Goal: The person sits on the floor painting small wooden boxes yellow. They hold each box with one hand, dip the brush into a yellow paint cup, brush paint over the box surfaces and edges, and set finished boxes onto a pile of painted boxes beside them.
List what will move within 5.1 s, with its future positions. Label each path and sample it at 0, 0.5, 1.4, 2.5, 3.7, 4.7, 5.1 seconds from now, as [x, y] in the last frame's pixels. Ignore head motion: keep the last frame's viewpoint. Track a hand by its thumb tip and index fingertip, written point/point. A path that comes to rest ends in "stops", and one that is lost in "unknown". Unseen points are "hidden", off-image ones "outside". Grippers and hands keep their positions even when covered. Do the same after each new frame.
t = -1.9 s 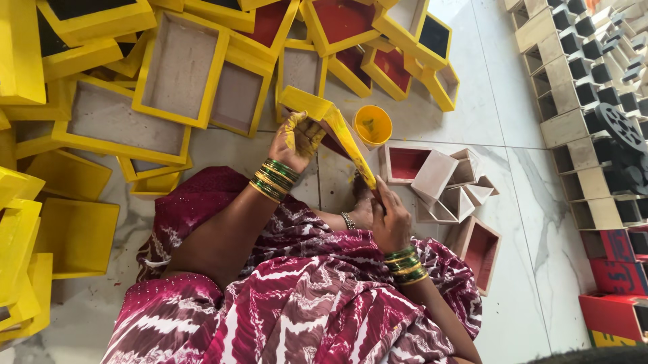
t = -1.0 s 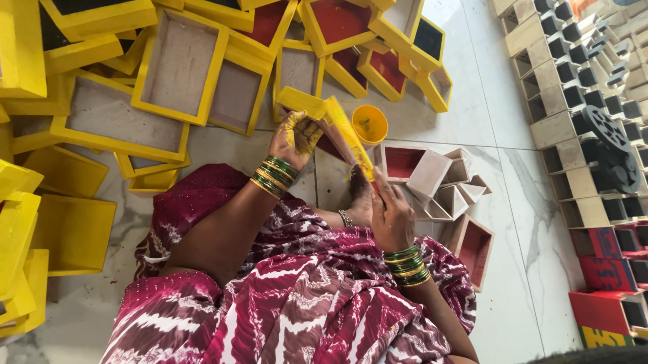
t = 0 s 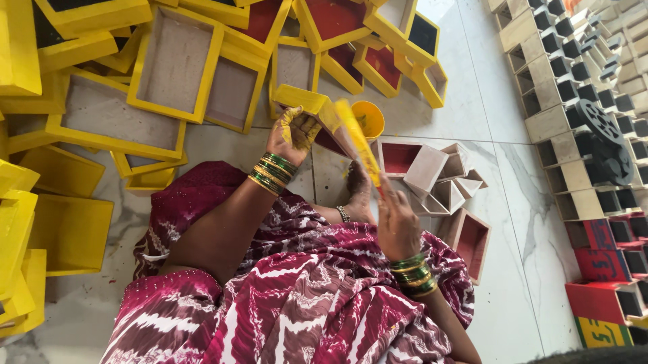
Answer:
shallow wooden box with yellow sides: [316, 113] [310, 93] [278, 87] [310, 93] [351, 99] [361, 96] [362, 95]
yellow-stained paintbrush: [364, 152] [375, 151] [371, 126] [389, 145] [402, 139] [408, 143] [393, 140]
left hand: [297, 108]/[302, 105] [285, 95]/[292, 92] [254, 88]/[258, 85] [271, 98]/[282, 93] [336, 111]/[341, 99] [343, 109]/[347, 98] [345, 110]/[349, 99]
right hand: [383, 201]/[385, 171] [382, 197]/[390, 168] [391, 147]/[389, 137] [395, 180]/[401, 172] [400, 180]/[409, 162] [411, 182]/[421, 160] [405, 184]/[413, 161]

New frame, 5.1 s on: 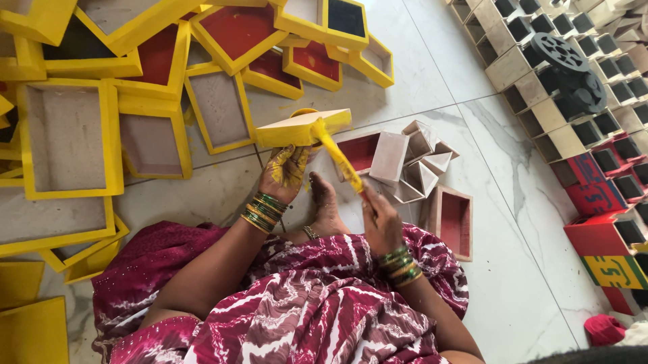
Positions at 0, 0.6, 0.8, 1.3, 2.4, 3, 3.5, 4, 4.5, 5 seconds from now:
shallow wooden box with yellow sides: [302, 127] [307, 124] [306, 122] [310, 121] [310, 118] [311, 116] [307, 116] stops
yellow-stained paintbrush: [343, 165] [354, 159] [378, 147] [366, 137] [374, 145] [379, 146] [354, 153] [367, 143] [362, 131] [362, 137]
left hand: [289, 147]/[291, 134] [292, 143]/[294, 133] [290, 142]/[293, 131] [294, 138]/[301, 129] [294, 136]/[301, 127] [294, 134]/[301, 128] [291, 135]/[297, 127] stops
right hand: [366, 203]/[368, 180] [377, 196]/[378, 174] [393, 180]/[396, 164] [386, 173]/[387, 155] [389, 180]/[391, 162] [393, 180]/[395, 162] [378, 189]/[375, 168] [379, 182]/[383, 160] [382, 172]/[383, 149] [377, 174]/[379, 151]

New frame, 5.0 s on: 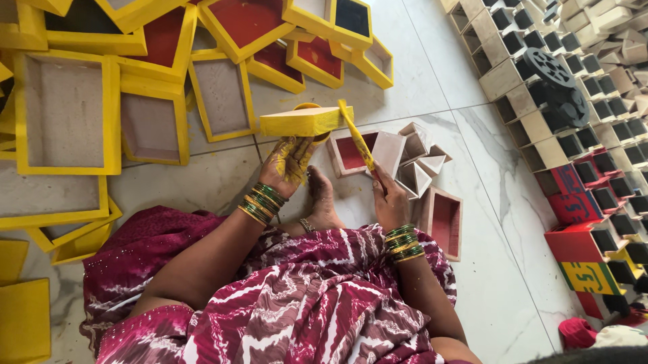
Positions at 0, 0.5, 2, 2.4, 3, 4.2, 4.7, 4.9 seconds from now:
yellow-stained paintbrush: [362, 147] [371, 147] [367, 153] [346, 164] [347, 166] [371, 146] [346, 163] [360, 155]
right hand: [375, 183]/[378, 161] [382, 182]/[384, 162] [378, 191]/[381, 170] [367, 205]/[367, 182] [374, 210]/[372, 185] [381, 184]/[385, 161] [369, 206]/[368, 183] [379, 197]/[379, 175]

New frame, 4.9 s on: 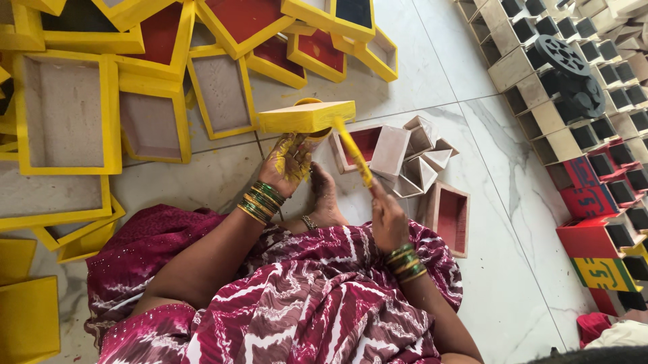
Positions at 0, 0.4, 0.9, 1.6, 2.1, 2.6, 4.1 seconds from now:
yellow-stained paintbrush: [357, 158] [343, 159] [382, 146] [363, 139] [383, 139] [380, 156] [354, 165]
left hand: [288, 137]/[294, 133] [287, 136]/[294, 131] [287, 135]/[294, 130] [289, 134]/[296, 130] [291, 134]/[301, 129] [274, 125]/[290, 117] [283, 131]/[300, 122]
right hand: [376, 200]/[376, 178] [371, 201]/[369, 178] [390, 186]/[394, 164] [376, 177]/[377, 158] [393, 169]/[396, 150] [399, 189]/[402, 168] [380, 212]/[378, 187]

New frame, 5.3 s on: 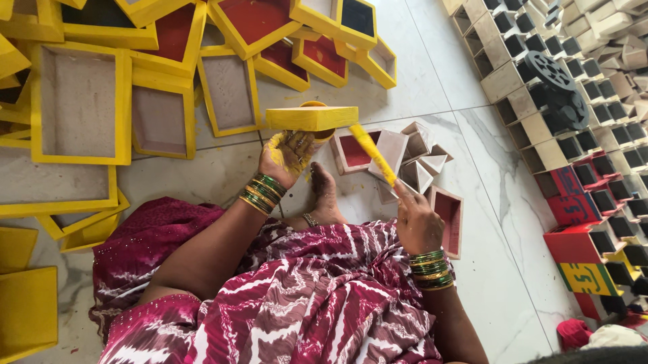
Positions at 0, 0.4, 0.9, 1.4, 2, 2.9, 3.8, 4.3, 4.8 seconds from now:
yellow-stained paintbrush: [378, 159] [360, 149] [369, 145] [375, 143] [374, 153] [343, 169] [333, 162] [357, 159] [369, 159]
left hand: [281, 131]/[296, 124] [281, 131]/[297, 125] [280, 134]/[297, 127] [279, 136]/[294, 128] [280, 134]/[296, 124] [262, 124]/[280, 120] [266, 123]/[285, 118] [270, 122]/[291, 117] [270, 123]/[292, 117]
right hand: [401, 200]/[397, 177] [388, 194]/[385, 171] [388, 187]/[389, 164] [390, 180]/[391, 159] [389, 187]/[391, 170] [366, 224]/[367, 197] [371, 212]/[359, 188] [387, 213]/[381, 188] [398, 210]/[392, 187]

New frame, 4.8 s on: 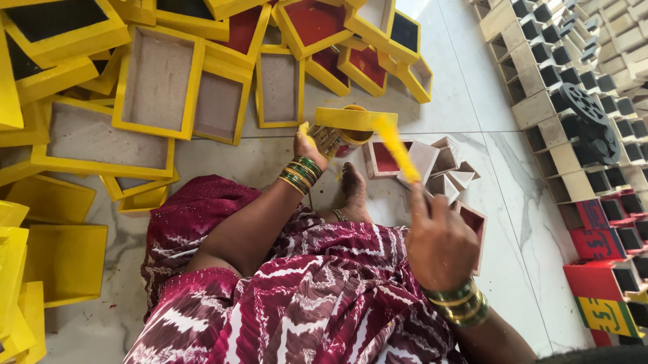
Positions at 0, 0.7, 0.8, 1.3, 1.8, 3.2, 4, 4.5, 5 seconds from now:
shallow wooden box with yellow sides: [355, 119] [356, 119] [356, 119] [357, 120] [356, 119] [355, 112] [337, 114] [313, 115] [321, 126]
yellow-stained paintbrush: [401, 156] [408, 150] [400, 145] [351, 151] [449, 166] [426, 171] [413, 169] [383, 132] [379, 129]
left hand: [305, 118]/[326, 115] [306, 118]/[327, 116] [306, 117]/[327, 115] [305, 118]/[326, 116] [334, 131]/[343, 127] [386, 119]/[381, 119] [315, 91]/[333, 88] [292, 95]/[309, 88] [281, 99]/[309, 98]
right hand: [422, 206]/[419, 183] [424, 199]/[421, 177] [418, 195]/[416, 173] [376, 192]/[371, 170] [463, 211]/[470, 197] [431, 218]/[428, 206] [429, 214]/[434, 199] [392, 146]/[392, 140] [395, 151]/[395, 146]

